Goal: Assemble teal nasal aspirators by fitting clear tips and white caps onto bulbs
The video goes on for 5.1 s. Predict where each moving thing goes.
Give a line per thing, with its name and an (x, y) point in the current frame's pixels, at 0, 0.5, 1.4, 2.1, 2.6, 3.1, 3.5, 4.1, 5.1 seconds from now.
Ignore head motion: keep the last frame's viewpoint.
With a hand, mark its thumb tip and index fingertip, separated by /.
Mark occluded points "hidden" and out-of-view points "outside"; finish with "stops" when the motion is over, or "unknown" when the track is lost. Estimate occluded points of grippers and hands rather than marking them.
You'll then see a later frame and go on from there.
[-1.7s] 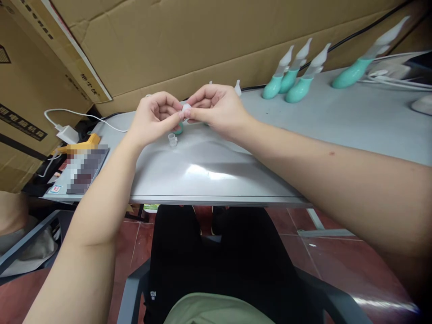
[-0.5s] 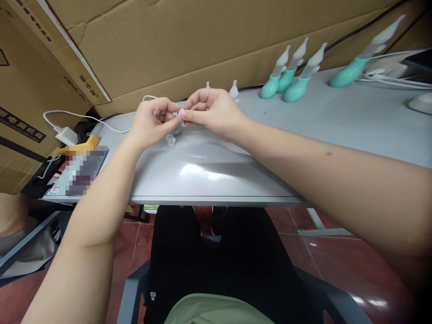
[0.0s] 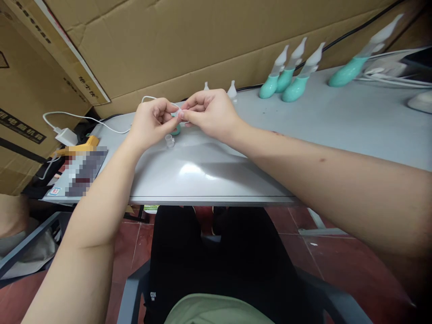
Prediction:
white nozzle tip: (180, 112) (180, 114) (180, 113) (173, 111) (170, 156) stops
tiny clear insert: hidden hidden hidden (179, 117) (183, 156) stops
teal aspirator bulb: hidden hidden hidden hidden (205, 117) (205, 117) (202, 118) (199, 118) (173, 115)
clear plastic chamber: hidden hidden hidden hidden (206, 103) hidden hidden hidden (187, 104)
white nozzle tip: (206, 87) (206, 87) (206, 87) (206, 87) (206, 87) (206, 87) (204, 93) (203, 100) (198, 96)
left hand: (186, 116)/(174, 117) (188, 117)/(174, 117) (187, 113)/(175, 116) (173, 114)/(171, 112) (162, 156)/(165, 157) (179, 140)/(170, 138) (180, 112)/(175, 116) (180, 110)/(173, 113) (191, 113)/(179, 117)
right hand: (179, 115)/(181, 115) (179, 116)/(185, 114) (179, 115)/(184, 114) (177, 112)/(188, 109) (187, 156)/(188, 160) (194, 101)/(184, 100) (203, 112)/(195, 76) (194, 109)/(193, 103) (166, 109)/(185, 101)

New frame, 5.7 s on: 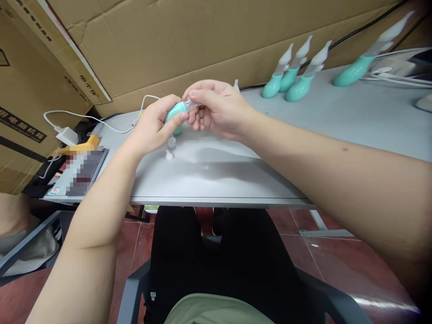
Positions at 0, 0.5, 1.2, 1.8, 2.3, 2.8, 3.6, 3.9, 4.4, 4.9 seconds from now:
teal aspirator bulb: (176, 112) (169, 105) (172, 115) (206, 120) (203, 125) (204, 126) stops
clear plastic chamber: (191, 104) (200, 87) (211, 99) (218, 115) (213, 121) (212, 113) (209, 114) (198, 102) (203, 115) (204, 111)
white nozzle tip: (207, 89) (211, 84) (221, 89) (235, 104) (229, 109) (233, 100) (228, 99) (211, 146) (212, 154) (213, 155)
left hand: (191, 111)/(183, 115) (179, 102)/(180, 106) (187, 117)/(181, 110) (205, 123)/(202, 119) (201, 121)/(205, 115) (215, 117)/(213, 119) (218, 120)/(205, 122) (206, 104)/(199, 103) (201, 120)/(202, 116) (214, 101)/(205, 105)
right hand: (179, 100)/(186, 100) (162, 72)/(172, 101) (201, 104)/(207, 107) (215, 111)/(217, 117) (200, 112)/(216, 120) (199, 103)/(227, 103) (200, 91)/(230, 104) (200, 156)/(215, 150) (205, 147)/(220, 145) (193, 109)/(216, 110)

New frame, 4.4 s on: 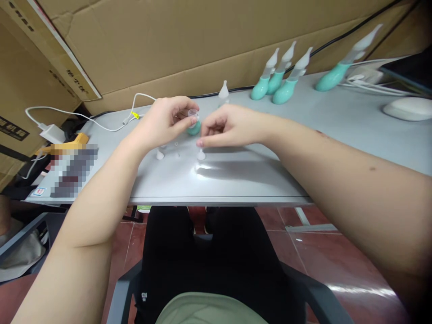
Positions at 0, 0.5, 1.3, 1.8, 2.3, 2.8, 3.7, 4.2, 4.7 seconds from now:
left hand: (192, 119)/(193, 116) (203, 100)/(196, 105) (198, 103)/(196, 106) (206, 98)/(194, 105) (212, 98)/(197, 105) (210, 102)/(196, 106) (212, 101)/(197, 107) stops
right hand: (195, 146)/(210, 144) (183, 108)/(205, 109) (193, 105)/(202, 112) (182, 110)/(201, 110) (183, 108)/(205, 112) (183, 108)/(202, 110) (181, 107)/(206, 114) (184, 111)/(205, 114) (183, 113)/(204, 113)

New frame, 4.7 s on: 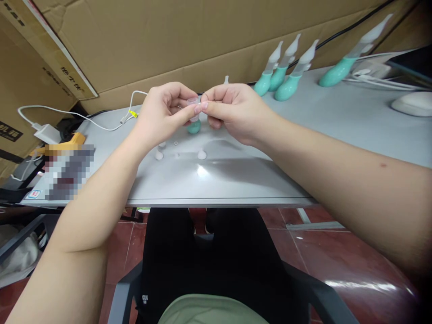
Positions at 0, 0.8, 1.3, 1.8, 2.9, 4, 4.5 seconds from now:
clear plastic chamber: (194, 108) (195, 113) (195, 107) (195, 124) (192, 141) stops
white nozzle tip: (202, 154) (202, 154) (202, 154) (202, 154) (202, 154) (203, 156) (203, 115)
left hand: (215, 100)/(195, 106) (200, 105)/(196, 107) (197, 100)/(195, 102) (197, 131)/(197, 127) (202, 152)/(203, 142) (199, 154)/(197, 160) (197, 113)/(187, 120)
right hand: (181, 110)/(203, 111) (187, 109)/(209, 113) (191, 104)/(209, 106) (209, 127)/(212, 121) (209, 125)/(206, 129) (211, 131)/(206, 133) (180, 100)/(197, 116)

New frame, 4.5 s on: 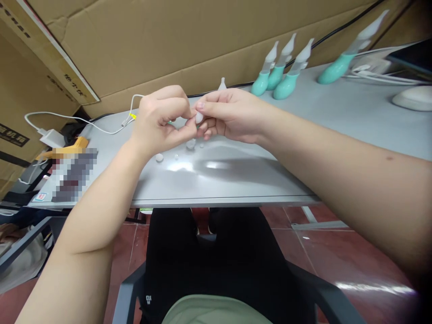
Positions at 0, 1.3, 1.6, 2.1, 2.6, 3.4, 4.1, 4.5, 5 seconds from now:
white nozzle tip: (199, 117) (194, 103) (195, 103) (194, 102) (195, 103) (188, 154) stops
teal aspirator bulb: hidden (217, 123) (217, 123) (217, 123) (217, 123) (217, 123) (218, 116) (220, 105) (187, 110)
clear plastic chamber: hidden hidden hidden hidden hidden (221, 100) (220, 100) (225, 86) (205, 99)
white nozzle tip: (222, 86) (222, 86) (222, 86) (222, 86) (222, 86) (222, 86) (221, 87) (232, 68) (222, 81)
left hand: (194, 115)/(185, 122) (191, 105)/(184, 119) (193, 104)/(184, 117) (192, 105)/(182, 115) (192, 105)/(186, 110) (177, 154)/(180, 155) (192, 130)/(190, 136) (190, 113)/(188, 118) (200, 116)/(191, 98)
right hand: (177, 103)/(194, 118) (188, 105)/(199, 102) (179, 105)/(201, 103) (180, 101)/(192, 98) (184, 108)/(207, 103) (206, 154)/(205, 158) (214, 97)/(223, 86) (219, 88)/(235, 84) (185, 94)/(206, 93)

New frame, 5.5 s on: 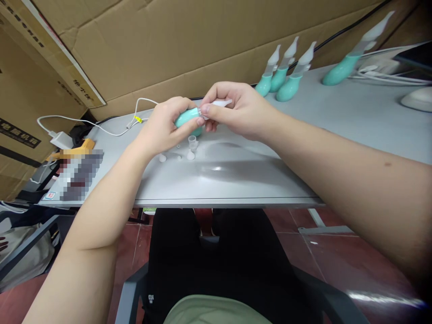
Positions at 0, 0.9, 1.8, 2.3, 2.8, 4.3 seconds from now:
teal aspirator bulb: (188, 118) (187, 116) (183, 113) (208, 103) (220, 120) (218, 127)
clear plastic chamber: (205, 112) (205, 111) (218, 89) (236, 72) (236, 75) (203, 116)
white nozzle tip: (221, 103) (225, 103) (231, 90) (246, 74) (253, 74) (214, 107)
left hand: (204, 117)/(195, 117) (203, 113)/(194, 120) (196, 109)/(198, 114) (230, 111)/(216, 102) (216, 124)/(217, 112) (205, 123)/(204, 119)
right hand: (185, 121)/(206, 111) (189, 113)/(209, 110) (211, 69)/(225, 89) (226, 59)/(243, 68) (223, 66)/(242, 70) (189, 109)/(210, 109)

